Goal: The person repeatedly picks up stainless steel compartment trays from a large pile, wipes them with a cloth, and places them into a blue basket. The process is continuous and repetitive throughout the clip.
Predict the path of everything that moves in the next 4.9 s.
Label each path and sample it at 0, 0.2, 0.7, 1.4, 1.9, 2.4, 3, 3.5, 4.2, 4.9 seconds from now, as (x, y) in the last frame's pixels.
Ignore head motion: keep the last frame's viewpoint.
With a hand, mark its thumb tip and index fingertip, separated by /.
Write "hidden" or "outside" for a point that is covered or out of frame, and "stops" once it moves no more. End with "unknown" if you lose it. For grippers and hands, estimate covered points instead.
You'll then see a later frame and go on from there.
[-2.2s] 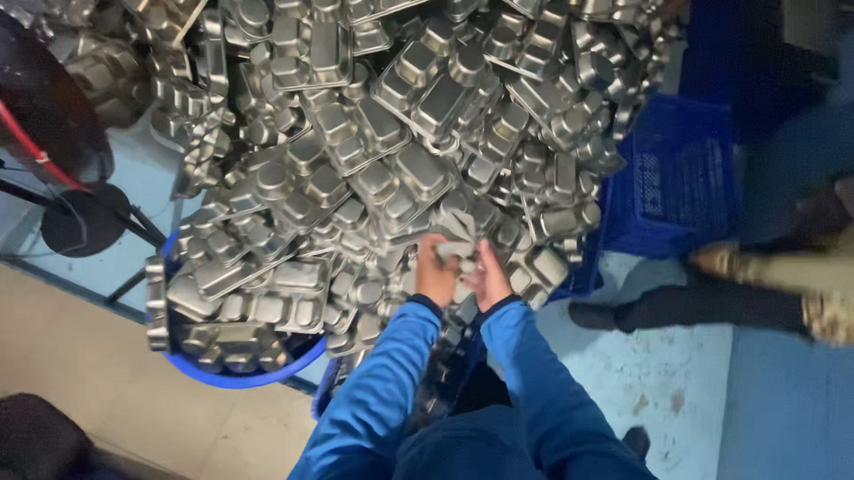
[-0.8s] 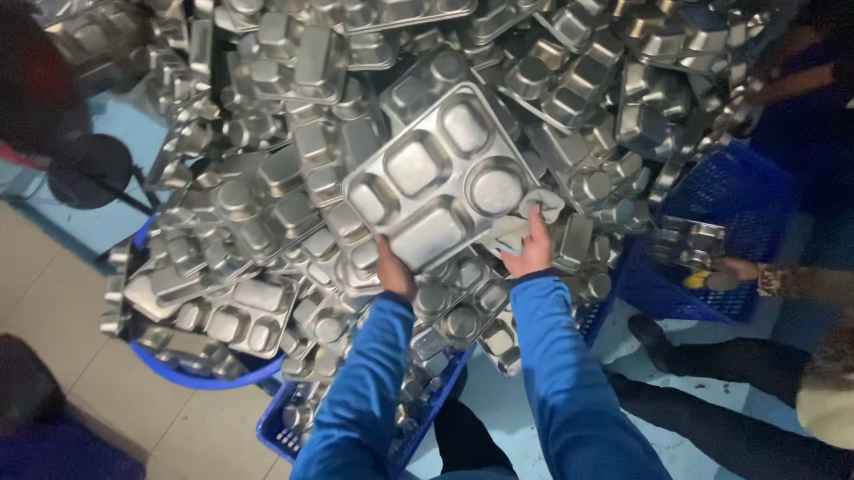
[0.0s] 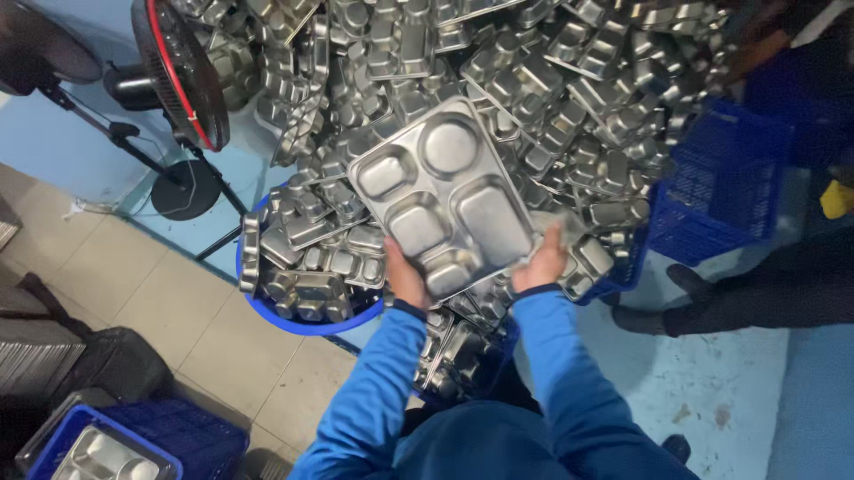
light grey wiping cloth: (550, 233) (513, 279) (651, 253) (536, 343) (719, 336) (645, 371) (610, 339) (595, 343) (546, 366) (484, 438)
steel compartment tray: (442, 200) (459, 189) (532, 237) (587, 236) (685, 271) (622, 258) (617, 306) (578, 295) (561, 272) (406, 402)
left hand: (389, 240)/(410, 228) (409, 251)/(430, 225) (381, 243)/(428, 214) (505, 262)/(517, 265) (587, 342)/(558, 288) (485, 298)/(512, 280) (529, 342)/(538, 300) (498, 331)/(505, 297) (485, 345)/(495, 307) (396, 471)/(394, 465)
right hand: (558, 228)/(540, 213) (520, 265)/(508, 251) (639, 251)/(619, 242) (567, 316)/(538, 309) (679, 326)/(684, 302) (637, 336)/(641, 322) (614, 317)/(607, 309) (595, 335)/(595, 301) (609, 336)/(599, 323) (464, 397)/(459, 383)

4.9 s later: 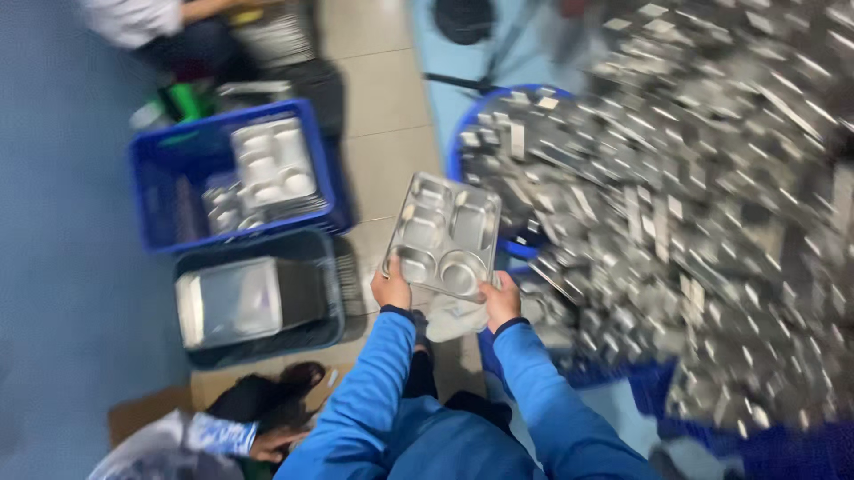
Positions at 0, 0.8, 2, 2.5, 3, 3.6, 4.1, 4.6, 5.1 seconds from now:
light grey wiping cloth: (456, 316) (360, 197) (570, 340) (646, 351) (743, 308) (765, 247) (794, 226) (778, 268) (817, 340)
steel compartment tray: (444, 236) (282, 111) stops
steel compartment tray: outside outside outside outside outside (794, 163) (797, 155) (794, 186) (770, 261)
left hand: (393, 257)/(393, 254) (268, 217)/(240, 220) (560, 359)/(585, 345) (632, 308)/(638, 278) (705, 260)/(685, 224) (742, 209)/(724, 173) (754, 234)/(769, 183) (710, 228)/(716, 197) (774, 179)/(758, 172)
right hand: (479, 283)/(485, 272) (357, 179)/(364, 174) (576, 353)/(571, 338) (665, 364)/(658, 343) (768, 310)/(761, 301) (807, 225)/(794, 224) (827, 209)/(825, 205) (819, 257)/(810, 249) (815, 332)/(811, 319)

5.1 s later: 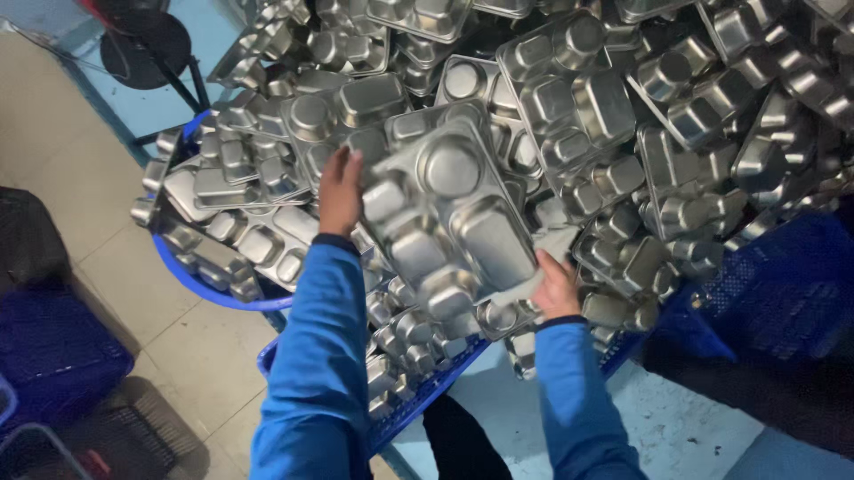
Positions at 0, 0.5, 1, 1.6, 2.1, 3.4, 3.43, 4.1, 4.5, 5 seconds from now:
light grey wiping cloth: (550, 256) (434, 315) (415, 390) (426, 456) outside outside outside outside outside (213, 472)
steel compartment tray: (447, 224) (399, 290) (369, 323) (346, 346) (370, 474) outside outside (338, 398) (251, 417) outside
left hand: (363, 163)/(362, 157) (372, 286)/(376, 291) (218, 388)/(260, 378) (155, 444)/(208, 415) outside outside outside (214, 473)/(241, 435) (198, 477)/(203, 448) outside
right hand: (541, 252)/(536, 237) (395, 317)/(406, 288) (362, 405)/(385, 378) (385, 470)/(401, 440) outside outside outside outside (333, 468)/(337, 444) (179, 448)/(183, 440)

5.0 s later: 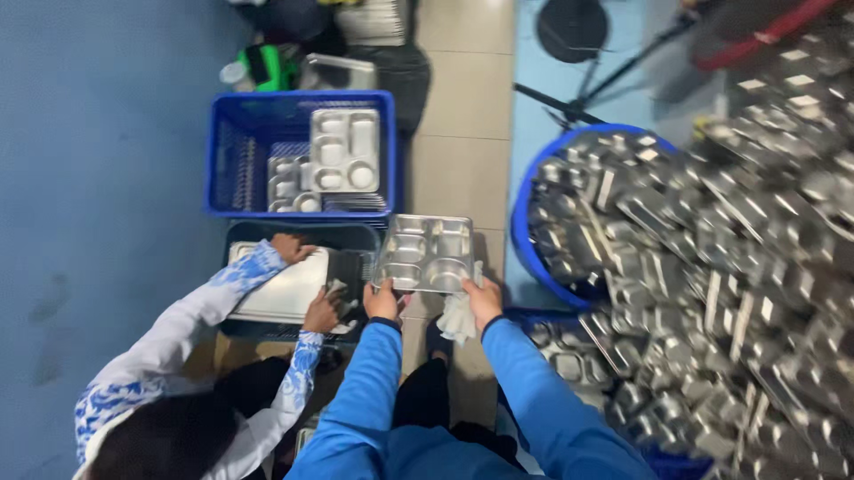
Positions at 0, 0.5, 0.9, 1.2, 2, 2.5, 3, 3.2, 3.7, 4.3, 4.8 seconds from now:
light grey wiping cloth: (458, 313) (426, 219) (448, 253) (515, 306) outside (664, 478) outside outside outside outside outside
steel compartment tray: (427, 253) (353, 128) stops
steel compartment tray: hidden hidden hidden hidden (766, 362) (762, 356) (743, 443) (749, 459) (718, 456) outside outside
left hand: (390, 277)/(381, 273) (345, 203)/(325, 209) (435, 236)/(429, 223) (520, 294)/(529, 289) (702, 375)/(682, 348) (730, 344)/(721, 330) (701, 385)/(684, 387) (705, 392)/(707, 386) (669, 430)/(689, 415) (698, 469)/(730, 454) outside/(769, 478)
right hand: (462, 279)/(461, 275) (429, 197)/(433, 198) (463, 243)/(463, 236) (545, 303)/(552, 300) outside outside/(678, 479) outside outside outside outside outside

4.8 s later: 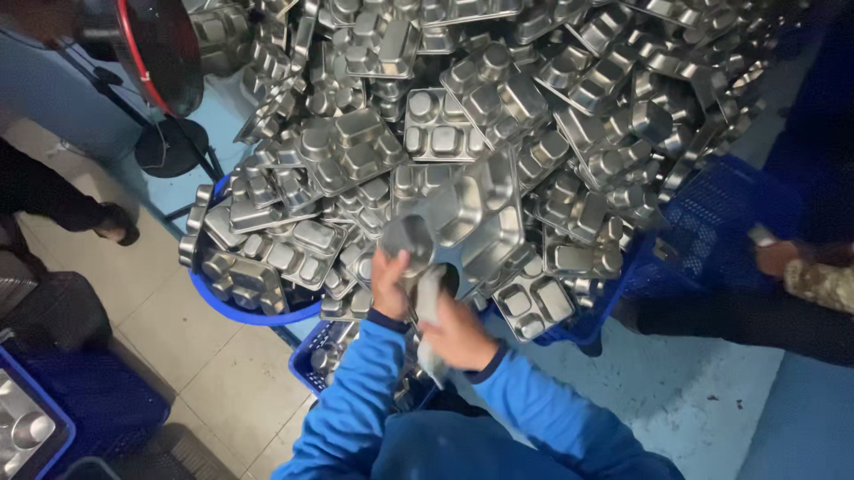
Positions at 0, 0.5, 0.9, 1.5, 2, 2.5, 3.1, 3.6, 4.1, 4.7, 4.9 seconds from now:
light grey wiping cloth: (431, 317) (462, 236) (504, 247) (531, 258) (402, 366) (347, 397) (200, 420) (252, 407) (388, 296) (539, 270) (545, 285)
steel compartment tray: (454, 233) (465, 262) (461, 244) (426, 221) (353, 236) (270, 397) (91, 440) (63, 415) stops
steel compartment tray: (427, 187) (427, 187) (427, 187) (427, 187) (427, 187) (427, 187) (427, 187) (427, 187) (427, 187) (486, 175) (483, 178)
left hand: (397, 250)/(398, 229) (406, 264)/(412, 251) (400, 259)/(405, 244) (361, 245)/(381, 232) (321, 304)/(307, 281) (265, 442)/(263, 452) outside (217, 409)/(219, 402) (382, 292)/(372, 286) (442, 231)/(449, 232) (430, 234)/(441, 224)
right hand: (425, 314)/(442, 274) (429, 273)/(450, 249) (489, 264)/(497, 249) (534, 233)/(540, 212) (402, 322)/(396, 320) (318, 377)/(315, 379) (176, 407)/(182, 409) (251, 382)/(246, 386) (400, 292)/(402, 286) (562, 272)/(547, 261) (569, 285)/(550, 273)

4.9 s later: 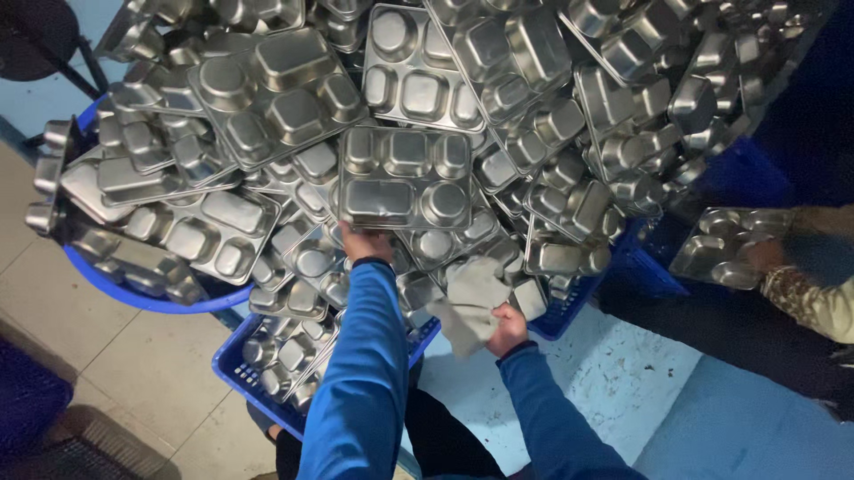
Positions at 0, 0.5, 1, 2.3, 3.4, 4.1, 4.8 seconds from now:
light grey wiping cloth: (470, 304) (454, 270) (448, 256) (414, 240) (404, 277) (388, 336) (395, 370)
steel compartment tray: (404, 177) (416, 190) (389, 245) (290, 313) (256, 293) (280, 426) (326, 331)
left hand: (338, 219)/(355, 205) (346, 239)/(362, 220) (283, 282)/(308, 252) (200, 325)/(234, 293) (123, 338)/(159, 292) (312, 327)/(240, 290) (208, 330)/(219, 271)
right hand: (496, 310)/(478, 288) (481, 253)/(477, 241) (416, 286)/(418, 257) (395, 258)/(396, 223) (402, 241)/(386, 230) (388, 341)/(398, 334) (382, 352)/(372, 314)

